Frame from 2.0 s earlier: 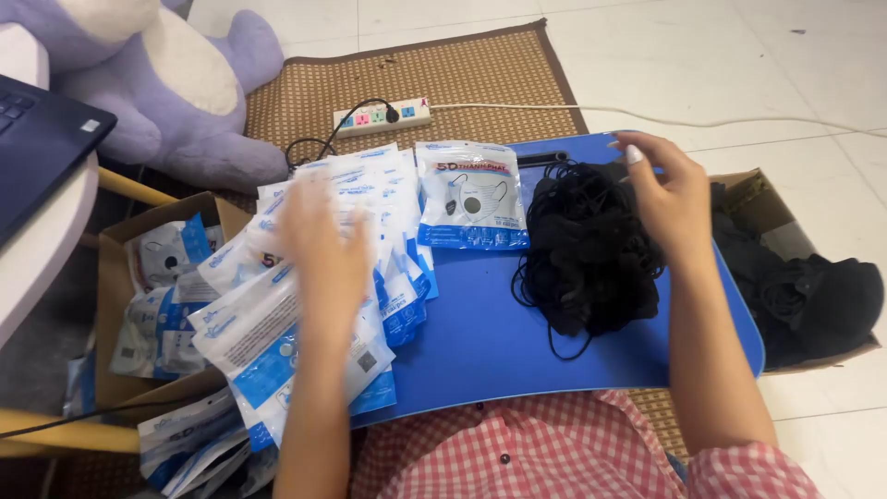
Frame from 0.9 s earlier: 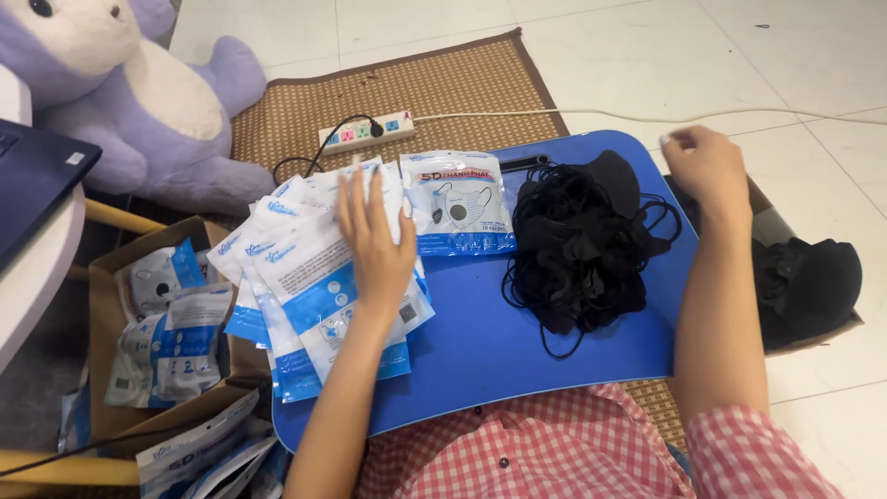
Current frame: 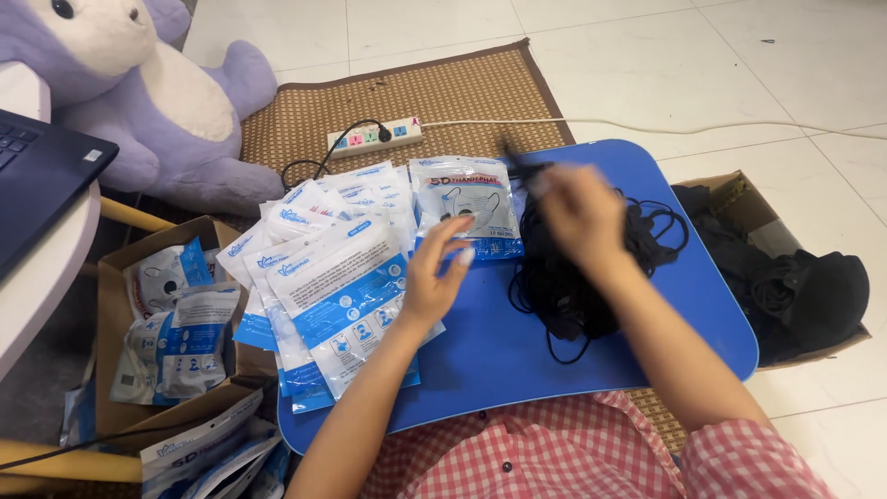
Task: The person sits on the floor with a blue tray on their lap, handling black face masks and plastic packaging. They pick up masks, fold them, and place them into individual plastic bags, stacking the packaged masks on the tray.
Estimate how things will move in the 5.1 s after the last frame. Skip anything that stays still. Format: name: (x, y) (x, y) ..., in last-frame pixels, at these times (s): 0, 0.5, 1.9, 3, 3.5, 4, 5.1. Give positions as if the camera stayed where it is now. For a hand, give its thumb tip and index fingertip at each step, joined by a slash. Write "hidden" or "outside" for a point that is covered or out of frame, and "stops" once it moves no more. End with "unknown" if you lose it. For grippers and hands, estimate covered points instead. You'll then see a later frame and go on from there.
stack of black face masks: (521, 164) (446, 225) (434, 235) (447, 226) (448, 230) (449, 230) (440, 226)
black face mask: hidden hidden (494, 203) (451, 226) hidden hidden hidden
black face mask: hidden hidden hidden hidden (552, 193) (554, 120) (444, 226)
left hand: (469, 251)/(471, 219) (427, 226)/(434, 210) (427, 219)/(439, 207) (439, 228)/(441, 217) (441, 229)/(445, 220) (439, 233)/(442, 218) (432, 226)/(436, 215)
right hand: (545, 185)/(542, 177) (542, 190)/(534, 168) (545, 150)/(523, 138) (541, 163)/(541, 139) (564, 163)/(568, 160) (655, 82)/(620, 60) (539, 139)/(528, 162)

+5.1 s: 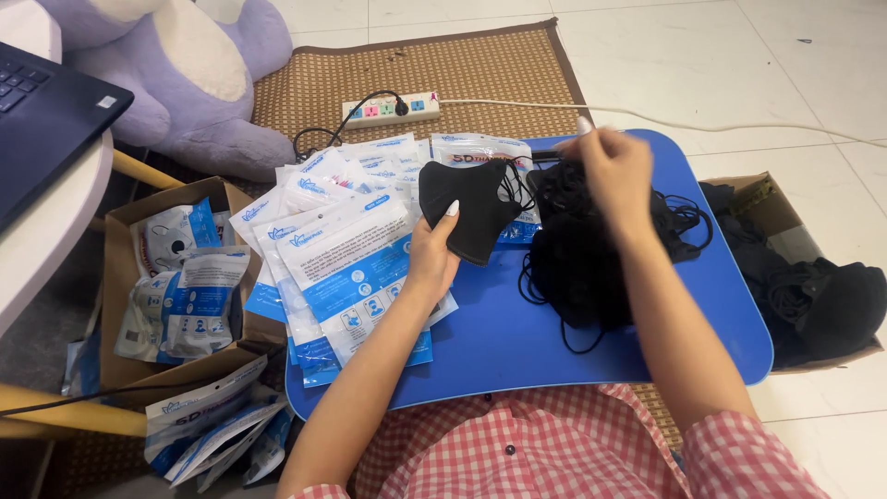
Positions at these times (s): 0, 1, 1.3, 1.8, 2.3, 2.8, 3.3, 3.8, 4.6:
black face mask: (565, 187) (608, 125) (505, 179) (472, 206) hidden hidden hidden hidden hidden
black face mask: hidden hidden hidden hidden (561, 183) (571, 176) (596, 129) (479, 221) hidden
right hand: (577, 121)/(562, 144) (665, 76)/(654, 90) (558, 142)/(555, 138) (507, 169)/(504, 160) (551, 162)/(574, 158) (599, 141)/(597, 142) (645, 72)/(668, 120) (494, 177)/(492, 182) (561, 127)/(558, 114)

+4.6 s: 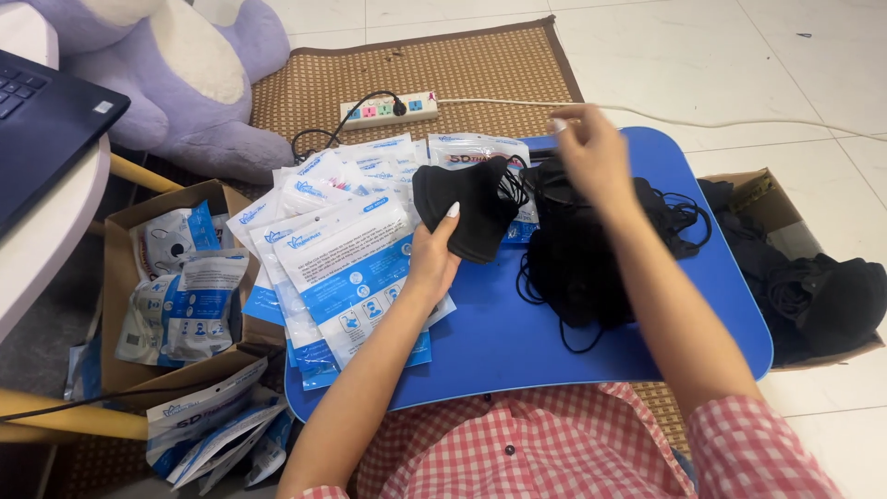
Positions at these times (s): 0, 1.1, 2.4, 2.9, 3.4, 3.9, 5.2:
black face mask: hidden (560, 182) (570, 168) (585, 119) (474, 204) (486, 194) (486, 183)
right hand: (557, 125)/(554, 112) (564, 196)/(562, 180) (619, 85)/(610, 74) (671, 23)/(661, 29) (507, 114)/(497, 129) (486, 162)/(498, 141) (503, 182)/(512, 178)

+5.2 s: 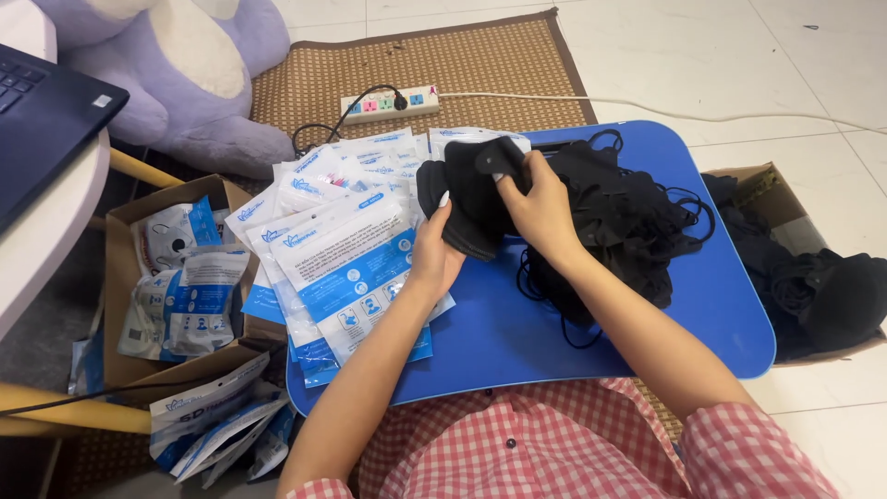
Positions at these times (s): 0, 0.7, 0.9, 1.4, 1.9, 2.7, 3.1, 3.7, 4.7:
black face mask: hidden hidden hidden (557, 176) (569, 127) (466, 207) hidden hidden hidden
black face mask: hidden hidden hidden hidden (572, 168) (572, 168) (565, 167) (527, 122) (468, 206)
right hand: (502, 179)/(511, 175) (560, 149)/(567, 125) (488, 191)/(488, 146) (543, 175)/(553, 138) (606, 129)/(603, 124) (527, 181)/(520, 182) (578, 193)/(592, 172) (552, 165)/(547, 148) (571, 201)/(579, 173)

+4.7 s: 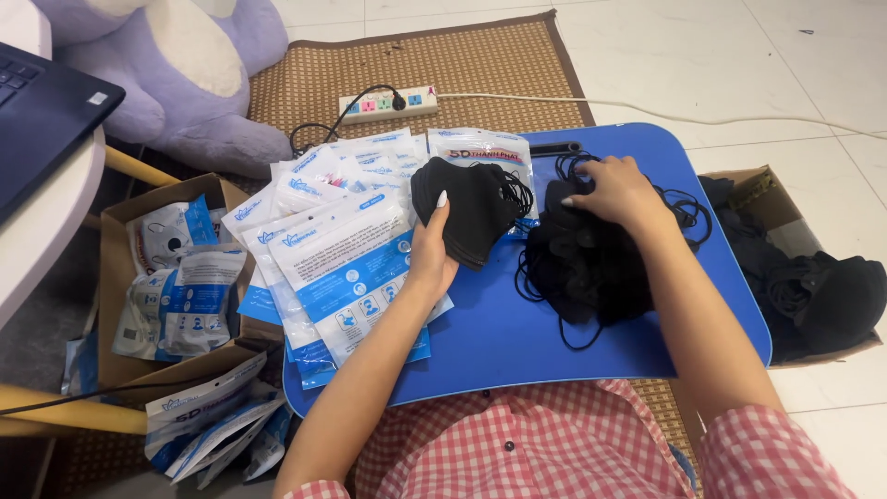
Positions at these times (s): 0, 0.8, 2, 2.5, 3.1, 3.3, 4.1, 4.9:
black face mask: (571, 198) (590, 189) (566, 169) (500, 202) (497, 196) (552, 129) (487, 201) hidden
left hand: (448, 192)/(452, 187) (448, 198)/(452, 195) (450, 199)/(455, 193) (454, 197)/(471, 185) (469, 208)/(479, 190) (469, 211)/(474, 195) (475, 209)/(464, 189) (466, 201)/(465, 179)
right hand: (571, 201)/(579, 174) (590, 165)/(596, 157) (586, 120)/(581, 116) (501, 152)/(494, 150) (496, 150)/(493, 164) (570, 101)/(566, 107) (506, 163)/(502, 138) (482, 181)/(502, 129)

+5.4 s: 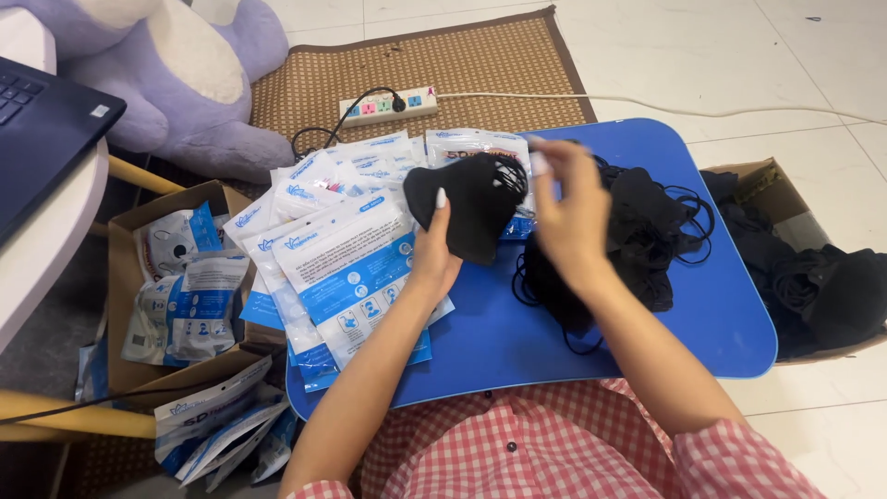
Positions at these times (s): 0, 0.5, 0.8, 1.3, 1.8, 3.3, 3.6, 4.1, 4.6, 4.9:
white and blue plastic mask bag: (352, 277) (352, 277) (352, 277) (366, 283) (360, 288) (390, 179) (407, 171) (423, 171) (424, 174) (400, 147)
stack of black face masks: (466, 202) (473, 186) (471, 189) (506, 170) (526, 162) (500, 191) (514, 205) (524, 205) (522, 192) (510, 188)
left hand: (447, 192)/(458, 182) (467, 178)/(464, 173) (462, 184)/(476, 223) (389, 228)/(372, 204) (350, 256)/(352, 249) (448, 193)/(456, 182) (472, 193)/(479, 184) (493, 189)/(502, 179) (496, 202)/(500, 188) (479, 187)/(479, 182)
right hand: (534, 164)/(538, 144) (504, 203)/(502, 206) (508, 214)/(503, 209) (515, 205)/(512, 196) (526, 187)/(523, 187) (506, 205)/(516, 230) (511, 211)/(520, 245) (519, 226)/(530, 241) (516, 204)/(515, 194) (519, 200)/(514, 203)

